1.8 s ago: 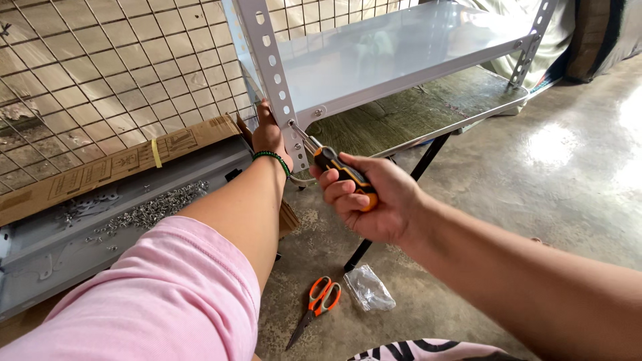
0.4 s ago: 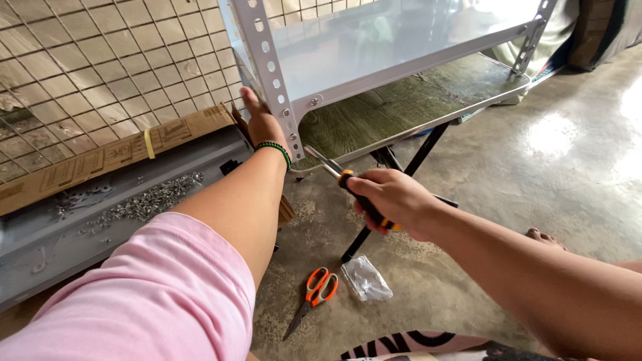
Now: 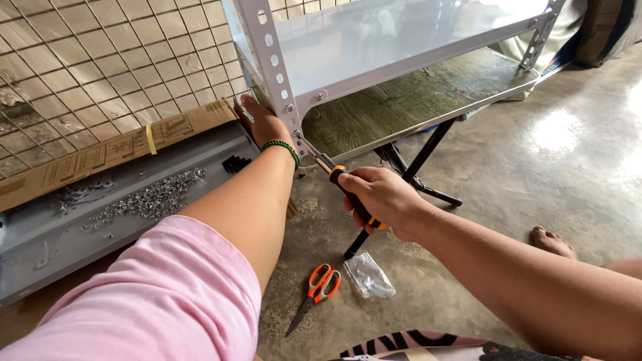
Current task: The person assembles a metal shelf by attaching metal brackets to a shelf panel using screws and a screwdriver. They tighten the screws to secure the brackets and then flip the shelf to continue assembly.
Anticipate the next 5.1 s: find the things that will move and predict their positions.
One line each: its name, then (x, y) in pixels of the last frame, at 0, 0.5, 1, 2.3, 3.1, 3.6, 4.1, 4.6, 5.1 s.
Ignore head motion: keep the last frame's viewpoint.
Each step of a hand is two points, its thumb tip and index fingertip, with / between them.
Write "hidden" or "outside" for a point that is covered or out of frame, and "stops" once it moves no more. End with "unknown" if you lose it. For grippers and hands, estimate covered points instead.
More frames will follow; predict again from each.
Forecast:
black and orange screwdriver: (345, 185) (341, 178) (337, 187) (350, 192) (375, 143) (372, 138) (371, 148) (367, 145) (409, 164)
grey metal shelf with perforated legs: (391, 45) (392, 42) (392, 39) (398, 39) (399, 37) (393, 38) (392, 36) (393, 32) (387, 32)
left hand: (242, 96)/(274, 105) (256, 96)/(283, 106) (268, 109)/(289, 116) (307, 113)/(305, 105) (309, 116)/(300, 108) (309, 115)/(299, 110) (309, 119)/(300, 110) (309, 119)/(300, 112) (312, 120)/(308, 108)
right hand: (344, 177)/(342, 192) (342, 178)/(349, 197) (340, 173)/(320, 198) (344, 167)/(332, 201) (374, 156)/(379, 143) (367, 150)/(376, 139) (372, 141)/(363, 144) (371, 126)/(341, 141) (402, 167)/(398, 160)

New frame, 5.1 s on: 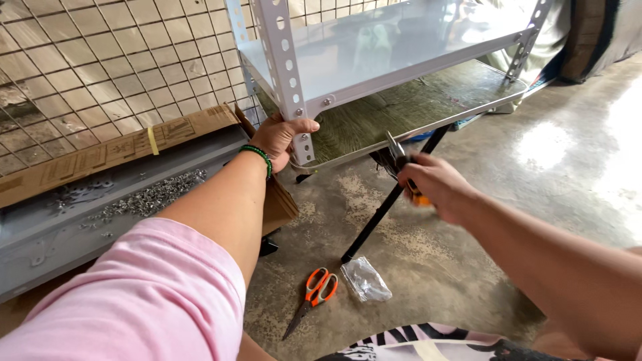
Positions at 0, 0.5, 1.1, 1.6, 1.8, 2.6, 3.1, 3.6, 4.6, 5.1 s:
black and orange screwdriver: (405, 168) (388, 140) (380, 133) hidden hidden hidden hidden (478, 124) (457, 158) (526, 136)
grey metal shelf with perforated legs: (386, 48) (395, 50) (395, 60) (394, 61) (391, 70) (364, 77) (356, 63) (367, 73) (376, 97) (408, 99)
left hand: (315, 126)/(312, 115) (310, 131)/(305, 120) (310, 141)/(307, 126) (233, 101)/(259, 116) (243, 67)/(252, 80) (291, 91)/(294, 93) (293, 93)/(293, 95) (310, 108)/(310, 104) (337, 146)/(336, 141) (366, 135)/(380, 153)
right hand: (399, 171)/(395, 165) (383, 155)/(393, 129) (379, 97)/(369, 111) (380, 76)/(382, 86) (393, 87)/(389, 91) (429, 64)/(420, 68) (405, 63)/(400, 69) (447, 118)/(442, 123) (448, 136)/(447, 140) (493, 151)/(486, 147)

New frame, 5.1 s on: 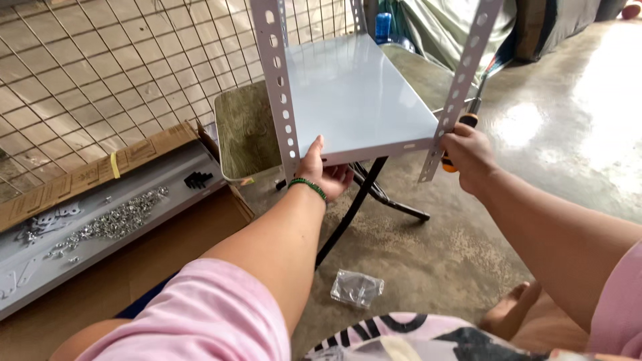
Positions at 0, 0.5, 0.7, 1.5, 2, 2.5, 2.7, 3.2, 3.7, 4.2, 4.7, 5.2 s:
black and orange screwdriver: (466, 122) (473, 150) (441, 190) (371, 128) (353, 118) (344, 130) stops
left hand: (318, 137)/(335, 152) (340, 155)/(340, 190) (336, 153)/(334, 189) (311, 193)/(321, 197) (283, 194)/(293, 194) (269, 195)/(276, 199) (232, 200)/(239, 209) (156, 228)/(160, 217) (159, 219)/(161, 218) (169, 205)/(165, 208) (216, 201)/(218, 200) (280, 190)/(282, 191)
right hand: (442, 139)/(435, 135) (439, 149)/(436, 151) (420, 183)/(419, 184) (371, 148)/(362, 142) (354, 147)/(347, 126) (288, 189)/(281, 185) (233, 202)/(222, 193) (179, 208)/(178, 205) (182, 224)/(184, 220) (183, 213)/(191, 208) (225, 201)/(219, 201) (301, 197)/(297, 200)

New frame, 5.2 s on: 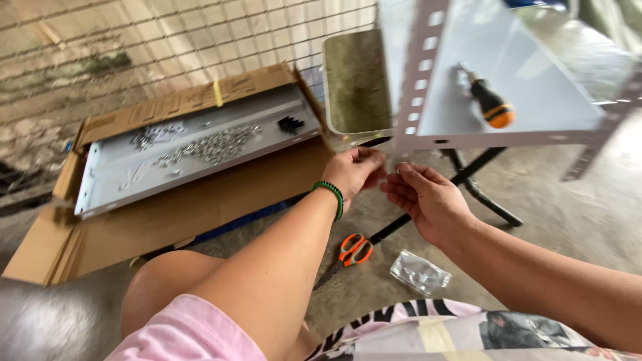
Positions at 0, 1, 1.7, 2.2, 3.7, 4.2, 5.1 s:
small silver bolt: hidden (445, 177) (443, 172) (424, 170) (424, 154) hidden hidden
left hand: (382, 154)/(382, 156) (420, 164)/(428, 166) (415, 165)/(422, 165) (408, 167)/(410, 166) (410, 149)/(404, 148) (415, 141)/(399, 131) (410, 133)/(412, 138)
right hand: (407, 168)/(400, 170) (442, 167)/(432, 165) (446, 165)/(440, 165) (433, 165)/(431, 162) (428, 153)/(422, 153) (438, 162)/(429, 156) (445, 161)/(440, 160)

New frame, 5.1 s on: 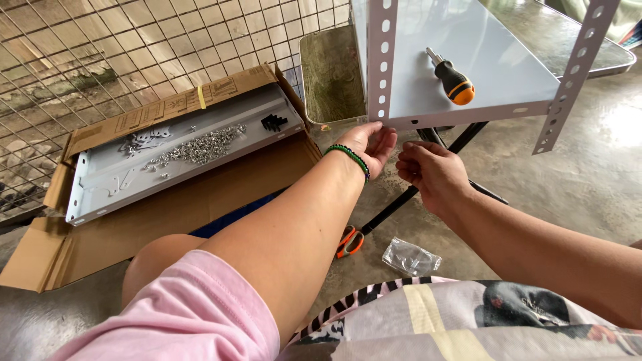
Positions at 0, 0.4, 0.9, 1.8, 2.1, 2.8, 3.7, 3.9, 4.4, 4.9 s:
small silver bolt: hidden hidden hidden hidden (379, 175) hidden (346, 106) stops
left hand: (377, 123)/(380, 128) (377, 125)/(382, 127) (375, 124)/(380, 127) (383, 160)/(385, 162) (381, 177)/(381, 179) (340, 112)/(338, 108) (187, 167)/(173, 169) (199, 174)/(188, 181) (199, 174)/(172, 180) (205, 176)/(189, 179)
right hand: (410, 147)/(406, 146) (408, 146)/(405, 147) (405, 150)/(401, 149) (389, 166)/(385, 156) (383, 183)/(383, 171) (352, 152)/(348, 151) (271, 161)/(268, 153) (267, 158)/(266, 150) (275, 161)/(271, 154) (273, 169)/(270, 163)

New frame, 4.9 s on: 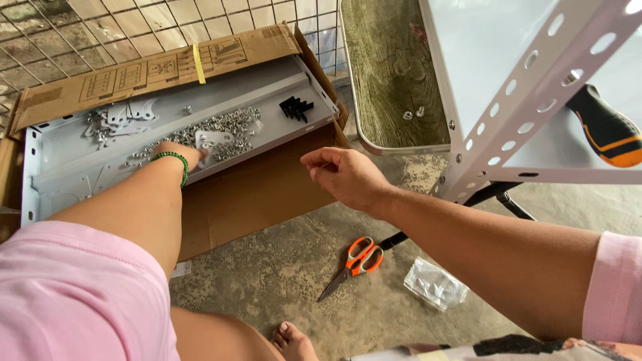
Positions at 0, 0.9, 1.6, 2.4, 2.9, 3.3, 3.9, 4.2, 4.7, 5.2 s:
flat grey corner bracket: (212, 139) (438, 171) (546, 172) (563, 165) (548, 163) (540, 162) (594, 182) (586, 179) stops
small silver bolt: (420, 112) (420, 112) (420, 112) (420, 112) (420, 112) (420, 112) (420, 112) (428, 125) (441, 146) (454, 167)
left hand: (209, 154)/(188, 154) (393, 160)/(391, 146) (458, 148)/(438, 131) (470, 144)/(461, 117) (463, 141)/(449, 115) (460, 140)/(448, 115) (417, 113)/(424, 95) (402, 86)/(418, 76) (454, 160)/(454, 156) (457, 166)/(454, 162)
right hand: (313, 173)/(306, 162) (461, 185)/(444, 171) (530, 157)/(531, 161) (527, 143)/(538, 139) (523, 145)/(534, 138) (531, 149)/(545, 117) (528, 168)/(531, 158) (505, 179)/(498, 171) (495, 189)/(492, 162) (494, 185)/(491, 173)

